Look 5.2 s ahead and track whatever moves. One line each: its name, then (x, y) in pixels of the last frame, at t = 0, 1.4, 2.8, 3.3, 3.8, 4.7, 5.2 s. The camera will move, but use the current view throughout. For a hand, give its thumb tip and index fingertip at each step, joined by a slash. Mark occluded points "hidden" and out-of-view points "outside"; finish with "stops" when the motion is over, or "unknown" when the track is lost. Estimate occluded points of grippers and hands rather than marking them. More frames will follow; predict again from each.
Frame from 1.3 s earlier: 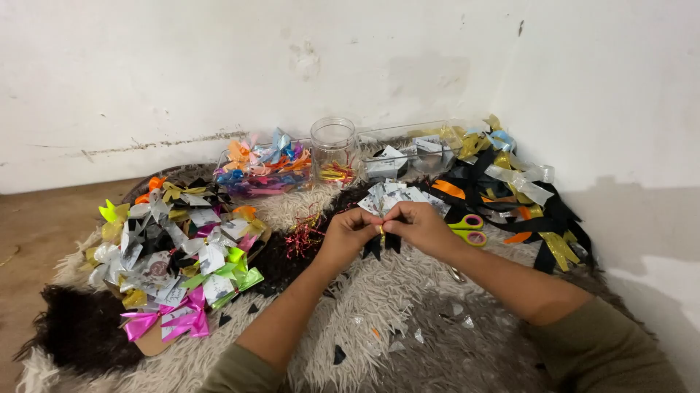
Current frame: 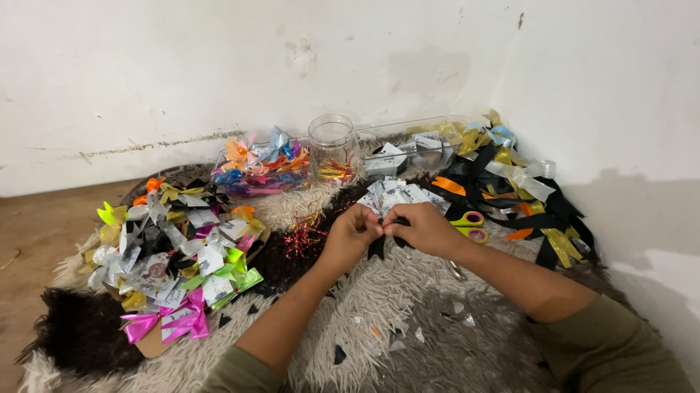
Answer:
black ribbon bow with gold twist tie: (381, 237) (404, 190) (418, 191) (408, 186) (400, 191) (400, 193) (403, 199)
small white paper tag: hidden hidden (371, 198) (401, 192) (400, 197) (395, 198) (397, 184)
left hand: (381, 231)/(376, 222) (384, 238)/(386, 223) (408, 204)/(412, 183) (393, 194)/(396, 190) (395, 199)/(398, 191) (409, 203)/(402, 180) (396, 202)/(397, 193)
right hand: (388, 231)/(388, 229) (413, 181)/(410, 178) (428, 176)/(425, 179) (423, 180)/(419, 180) (413, 189)/(410, 187) (414, 196)/(411, 198) (413, 194)/(409, 198)

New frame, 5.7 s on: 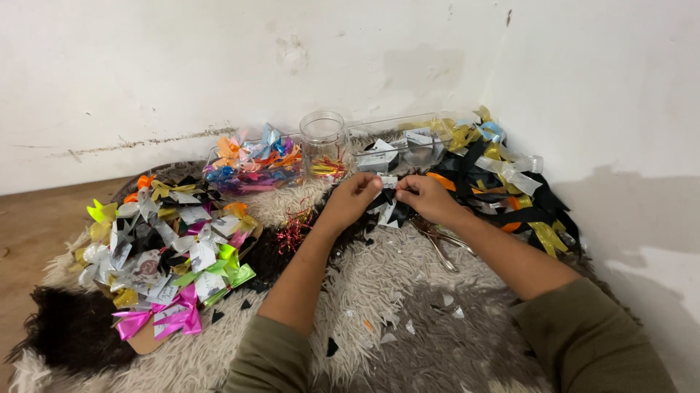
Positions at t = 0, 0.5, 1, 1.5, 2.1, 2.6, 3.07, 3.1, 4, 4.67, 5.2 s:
black ribbon bow with gold twist tie: (388, 200) (392, 205) (392, 206) (400, 209) (398, 210) (396, 211) (396, 210) (396, 210) (394, 202) (380, 193) (362, 187)
small white paper tag: (387, 182) (387, 184) (385, 183) (394, 188) (387, 184) (386, 185) (386, 186) (386, 186) (388, 184) (373, 208) (354, 203)
left hand: (382, 183)/(378, 183) (394, 209)/(385, 199) (387, 205)/(385, 200) (393, 209)/(395, 202) (391, 208)/(390, 202) (387, 206)/(389, 200) (394, 205)/(389, 201) (394, 205)/(389, 201) (393, 201)/(386, 183) (372, 193)/(373, 185) (353, 189)/(351, 178)
right hand: (400, 194)/(397, 197) (395, 201)/(395, 206) (395, 200)/(393, 198) (399, 196)/(397, 197) (394, 195)/(395, 188) (396, 195)/(394, 190) (396, 200)/(395, 189) (396, 200)/(395, 189) (397, 188)/(398, 178) (383, 214)/(378, 214) (360, 287)/(361, 288)

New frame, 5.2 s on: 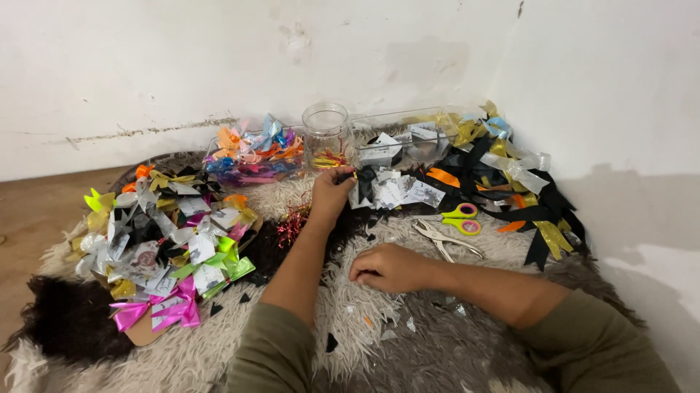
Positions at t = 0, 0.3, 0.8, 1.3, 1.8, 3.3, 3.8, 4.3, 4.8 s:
black ribbon bow with gold twist tie: (364, 180) (314, 158) (151, 181) (165, 180) (155, 212) stops
small white paper tag: (355, 196) (306, 172) hidden hidden hidden hidden hidden hidden hidden
black ribbon strip: hidden hidden hidden hidden hidden (443, 188) (417, 153) (342, 187) (349, 191)
left hand: (355, 182)/(353, 171) (303, 160)/(304, 150) (130, 185)/(129, 174) (163, 167)/(155, 158) (377, 225)/(375, 202) (380, 202)/(366, 168) (391, 214)/(391, 218) (344, 192)/(351, 190) (357, 194)/(358, 185)
right hand: (360, 281)/(361, 283) (359, 281)/(360, 283) (363, 278)/(355, 279) (363, 279)/(354, 280) (383, 287)/(388, 281) (389, 157)/(387, 148) (444, 102)/(458, 77) (361, 197)/(354, 200) (384, 220)/(382, 217)

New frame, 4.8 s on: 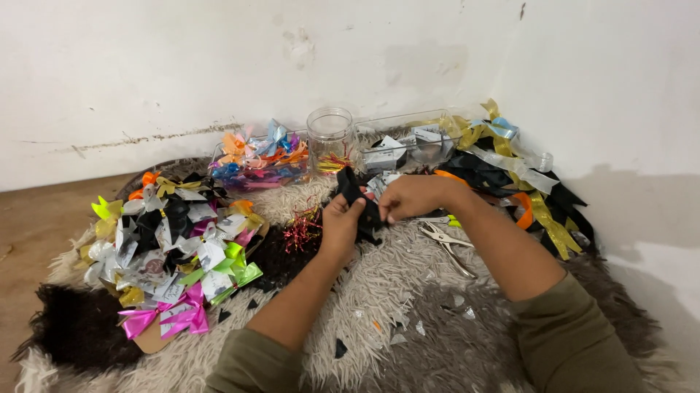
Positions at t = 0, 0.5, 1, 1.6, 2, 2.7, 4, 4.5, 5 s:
black ribbon strip: (354, 196) (373, 199) (354, 187) (361, 180) (344, 188) (355, 195) (369, 182) (393, 174) (363, 164)
left hand: (363, 199)/(363, 190) (383, 211)/(387, 202) (360, 201)/(367, 205) (370, 202)/(361, 192) (355, 197)/(355, 200) (365, 205)/(372, 205) (361, 201)/(371, 203) (366, 204)/(369, 204) (343, 194)/(348, 199)
right hand: (391, 225)/(388, 222) (370, 189)/(368, 186) (372, 193)/(368, 190) (354, 190)/(362, 191) (359, 202)/(356, 184) (369, 198)/(364, 190) (377, 171)/(392, 164) (413, 162)/(405, 145) (392, 169)/(399, 162)

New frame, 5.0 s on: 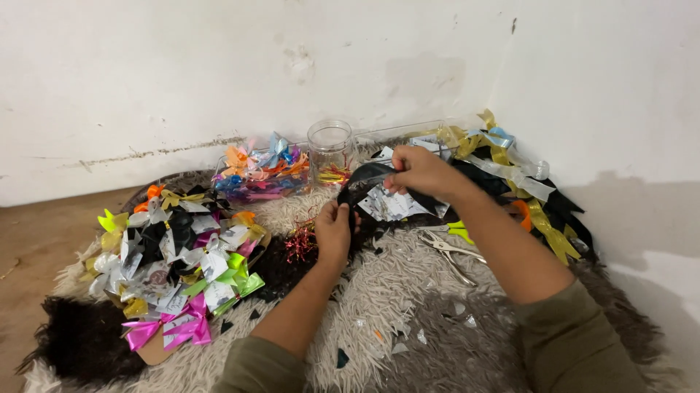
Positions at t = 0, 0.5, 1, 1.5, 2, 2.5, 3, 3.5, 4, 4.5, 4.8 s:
black ribbon strip: (363, 175) (366, 202) (363, 202) (349, 197) (362, 202) (366, 203) (360, 214) (369, 213) (369, 215) (363, 204) (363, 204)
left hand: (344, 204)/(349, 209) (367, 215)/(373, 215) (378, 218)/(380, 221) (356, 206)/(358, 212) (377, 222)/(376, 221) (371, 219)/(370, 216) (372, 220)/(369, 215) (375, 223)/(374, 217) (374, 220)/(372, 216) (371, 215)/(363, 215) (371, 216)/(366, 214)
right hand: (391, 180)/(398, 172) (376, 193)/(368, 189) (361, 211)/(365, 202) (363, 214)/(362, 196) (364, 206)/(356, 174) (380, 217)/(368, 191) (380, 216)/(379, 211) (377, 199)/(376, 199) (382, 204)/(387, 205) (381, 216)/(384, 211) (384, 234)/(389, 227)

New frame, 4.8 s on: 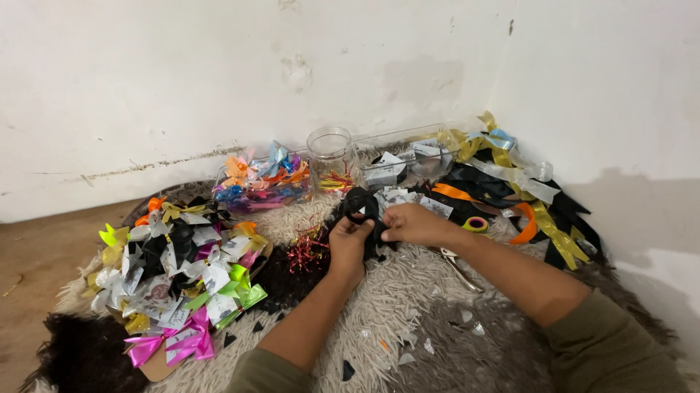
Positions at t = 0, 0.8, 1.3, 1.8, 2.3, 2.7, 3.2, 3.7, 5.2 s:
black ribbon strip: (362, 209) (379, 209) (380, 216) (383, 220) (379, 222) (376, 226) (387, 232) (388, 233) hidden
left hand: (370, 220)/(365, 218) (389, 220)/(382, 218) (381, 226)/(379, 225) (381, 228)/(380, 226) (380, 226)/(377, 225) (384, 228)/(378, 225) (384, 220)/(385, 218) (384, 226)/(382, 221) (402, 226)/(395, 222)
right hand: (384, 238)/(389, 231) (388, 192)/(385, 205) (388, 213)/(392, 209) (388, 207)/(393, 211) (383, 217)/(382, 217) (387, 223)/(386, 226) (390, 216)/(393, 225) (386, 215)/(388, 214) (315, 209)/(315, 214)

